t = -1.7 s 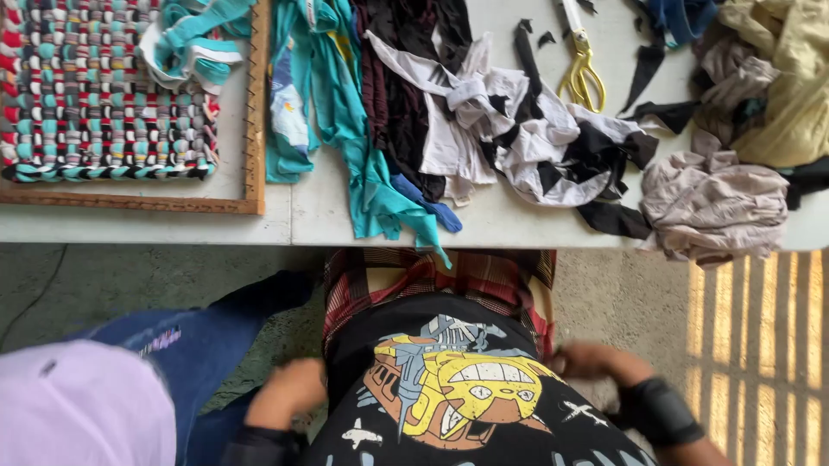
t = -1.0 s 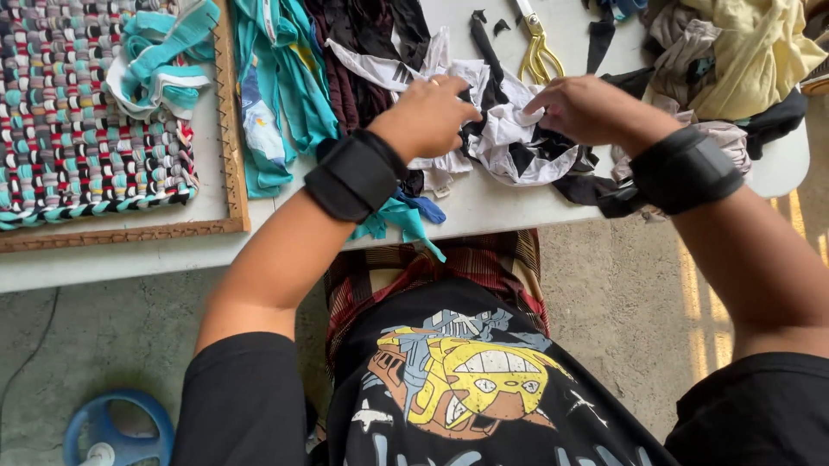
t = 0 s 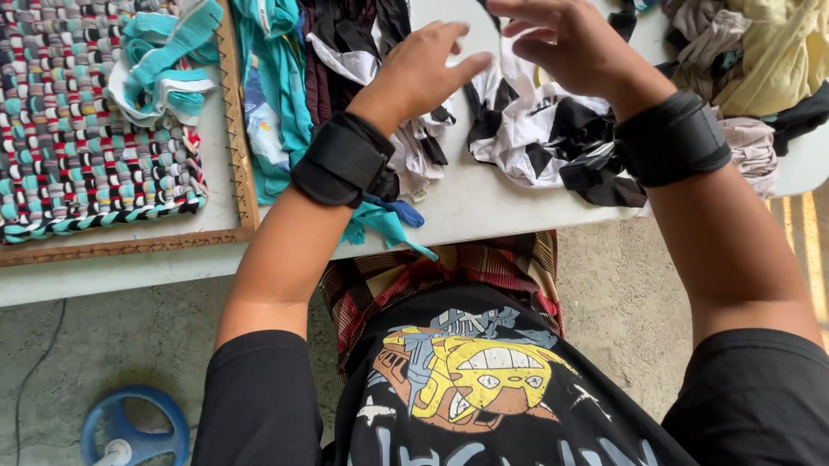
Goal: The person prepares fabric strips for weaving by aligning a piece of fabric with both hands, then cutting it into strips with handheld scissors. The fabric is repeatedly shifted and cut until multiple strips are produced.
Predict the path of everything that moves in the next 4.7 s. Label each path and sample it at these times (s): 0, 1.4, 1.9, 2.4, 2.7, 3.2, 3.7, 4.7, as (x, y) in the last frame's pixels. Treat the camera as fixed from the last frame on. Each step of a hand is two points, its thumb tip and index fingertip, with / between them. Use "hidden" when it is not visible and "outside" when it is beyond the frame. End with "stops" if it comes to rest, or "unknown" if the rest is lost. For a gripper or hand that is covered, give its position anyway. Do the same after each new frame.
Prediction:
black and white fabric strip: (525, 78) (434, 66) (445, 90) (452, 80) (474, 103) (474, 102) (437, 121) (476, 81)
left hand: (479, 65)/(459, 48) (165, 12)/(150, 24) (412, 25)/(403, 36) (415, 38)/(410, 36) (414, 80)/(418, 77) (471, 88)/(465, 81) (397, 104)/(406, 86) (377, 105)/(375, 97)
right hand: (517, 48)/(494, 13) (655, 94)/(654, 95) (513, 102)/(508, 59) (472, 117)/(458, 118) (533, 125)/(529, 135) (477, 134)/(464, 69) (452, 136)/(449, 114) (558, 70)/(557, 75)

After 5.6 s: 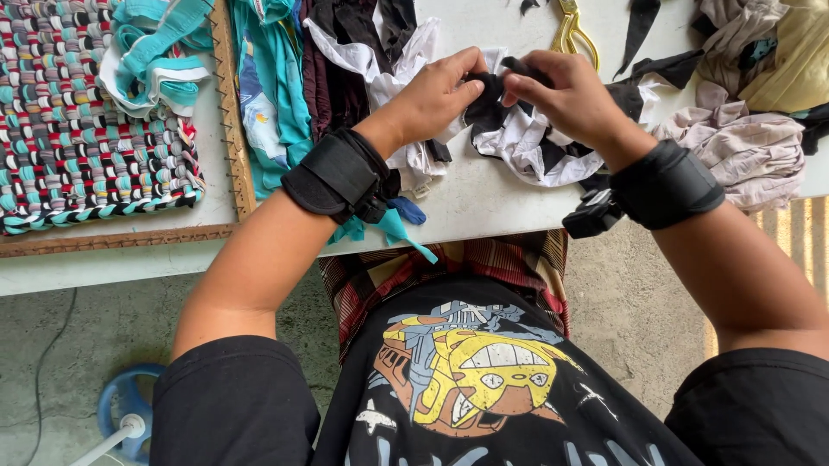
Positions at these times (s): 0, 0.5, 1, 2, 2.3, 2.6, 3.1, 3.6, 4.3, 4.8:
black and white fabric strip: (487, 97) (492, 101) (497, 96) (489, 53) (496, 85) (495, 84) (508, 82) (527, 51) (528, 82) (527, 84)
left hand: (481, 85)/(478, 80) (427, 140)/(416, 135) (490, 128)/(491, 54) (372, 93)/(365, 84) (466, 104)/(466, 40) (505, 95)/(504, 43) (497, 53)/(488, 50) (519, 30)/(506, 32) (517, 67)/(512, 66) (523, 64)/(516, 64)
right hand: (510, 84)/(505, 84) (541, 81)/(545, 87) (499, 84)/(500, 91) (587, 24)/(581, 37) (512, 62)/(509, 70) (504, 70)/(503, 80) (546, 27)/(538, 43) (534, 36)/(532, 36) (532, 62)/(536, 56) (538, 73)/(545, 65)

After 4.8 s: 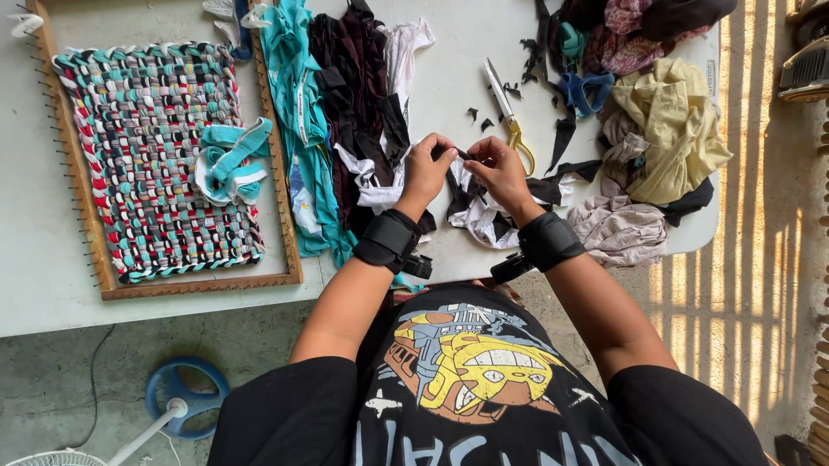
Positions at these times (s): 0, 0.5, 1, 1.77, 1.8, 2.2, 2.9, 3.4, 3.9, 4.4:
black and white fabric strip: (459, 168) (456, 173) (451, 181) (466, 188) (466, 185) (458, 176) (473, 186) (466, 179) (473, 179) (482, 185)
left hand: (456, 152)/(451, 150) (450, 154)/(449, 153) (444, 165)/(442, 163) (462, 195)/(456, 154) (462, 197)/(459, 161) (424, 187)/(430, 193) (465, 168)/(478, 177) (465, 164)/(466, 168) (474, 163)/(475, 152) (476, 151)/(476, 148)
right hand: (466, 162)/(472, 156) (472, 163)/(459, 144) (457, 167)/(457, 166) (483, 150)/(480, 154) (486, 148)/(483, 152) (513, 140)/(511, 142) (487, 153)/(485, 156) (485, 150)/(484, 152) (477, 154)/(475, 157) (487, 152)/(485, 145)

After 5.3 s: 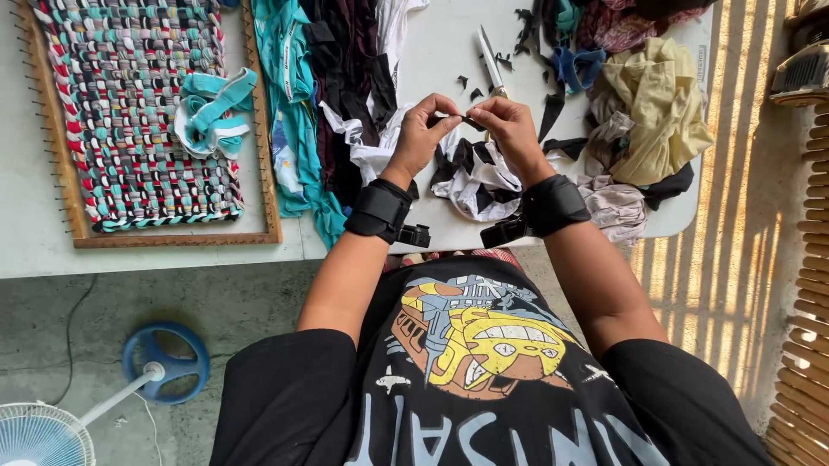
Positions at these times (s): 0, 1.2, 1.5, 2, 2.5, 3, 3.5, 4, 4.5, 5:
left hand: (460, 118)/(456, 115) (451, 101)/(455, 102) (454, 100)/(458, 100) (472, 110)/(472, 95) (466, 113)/(463, 117) (461, 127)/(457, 127) (462, 116)/(459, 116) (463, 111)/(459, 109) (459, 113)/(465, 121) (459, 117)/(463, 120)
right hand: (475, 110)/(472, 112) (457, 134)/(463, 127) (468, 115)/(469, 116) (472, 105)/(469, 105) (473, 108)/(468, 101) (464, 116)/(464, 119) (468, 116)/(467, 114) stops

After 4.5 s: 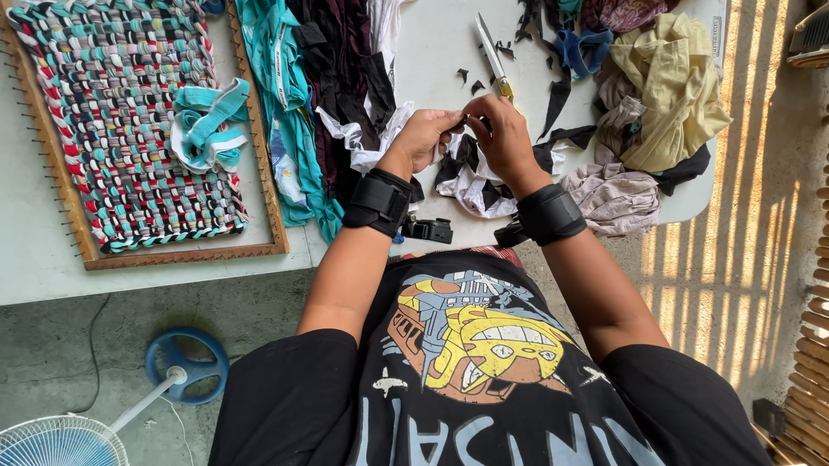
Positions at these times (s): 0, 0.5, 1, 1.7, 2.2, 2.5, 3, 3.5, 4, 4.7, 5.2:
left hand: (459, 113)/(466, 121) (459, 117)/(464, 120) (451, 117)/(446, 116) (454, 129)/(444, 135) (458, 138)/(463, 137) (462, 145)/(474, 146) (471, 135)/(468, 151) (472, 135)/(473, 147) (474, 140)/(478, 144) (427, 143)/(428, 142) (435, 115)/(434, 114)
right hand: (471, 117)/(472, 110) (465, 116)/(470, 114) (468, 134)/(469, 129) (465, 139)/(467, 155) (471, 142)/(473, 150) (471, 142)/(477, 144) (474, 141)/(484, 152) (472, 140)/(473, 130) (478, 138)/(481, 134) (500, 126)/(509, 109) (515, 129)/(517, 90)

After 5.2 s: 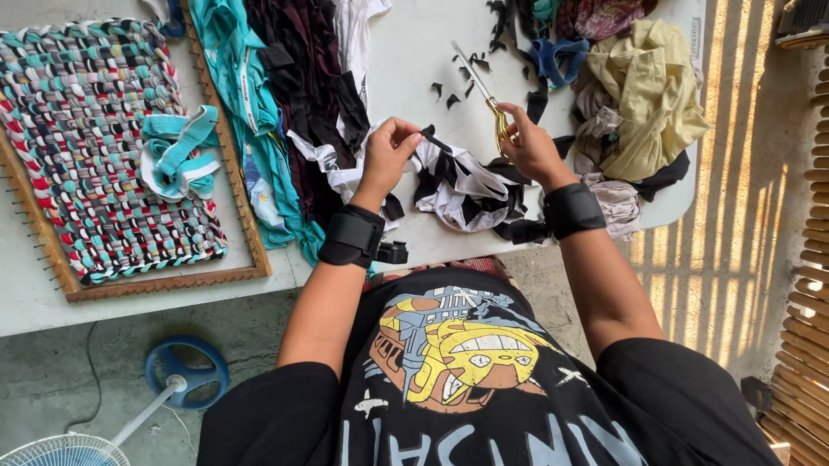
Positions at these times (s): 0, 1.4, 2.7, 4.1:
gold-handled scissors: (491, 101) (472, 153) (489, 102) (475, 153)
left hand: (421, 136)/(420, 134) (449, 127)/(449, 123) (451, 150)/(468, 121) (457, 131)/(456, 126)
right hand: (502, 144)/(503, 106) (475, 204)/(478, 161) (466, 154)/(479, 111) (475, 202)/(481, 165)

